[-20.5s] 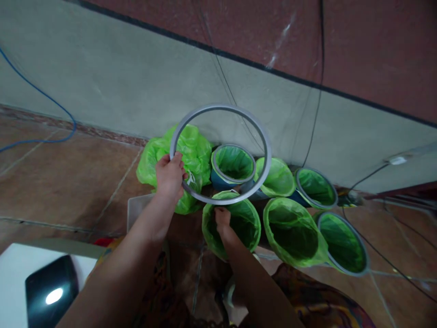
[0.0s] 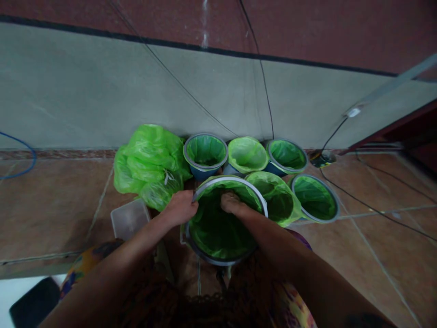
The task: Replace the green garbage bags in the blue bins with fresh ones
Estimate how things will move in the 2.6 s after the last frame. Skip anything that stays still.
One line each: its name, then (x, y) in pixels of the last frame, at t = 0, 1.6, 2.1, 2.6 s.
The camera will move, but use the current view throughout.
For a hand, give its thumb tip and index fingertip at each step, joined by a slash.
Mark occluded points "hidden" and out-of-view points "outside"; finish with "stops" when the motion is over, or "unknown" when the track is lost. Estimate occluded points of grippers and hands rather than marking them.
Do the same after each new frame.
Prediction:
grey plastic bin rim ring: (227, 220) (211, 199) stops
blue plastic bin: (226, 224) (211, 202) stops
green garbage bag liner: (225, 222) (211, 199) stops
left hand: (194, 202)/(193, 204) (190, 196)/(181, 194) (185, 200)/(184, 199) (187, 201)/(184, 199)
right hand: (223, 204)/(222, 201) (234, 197)/(232, 198) (237, 198)/(238, 189) (237, 197)/(237, 191)

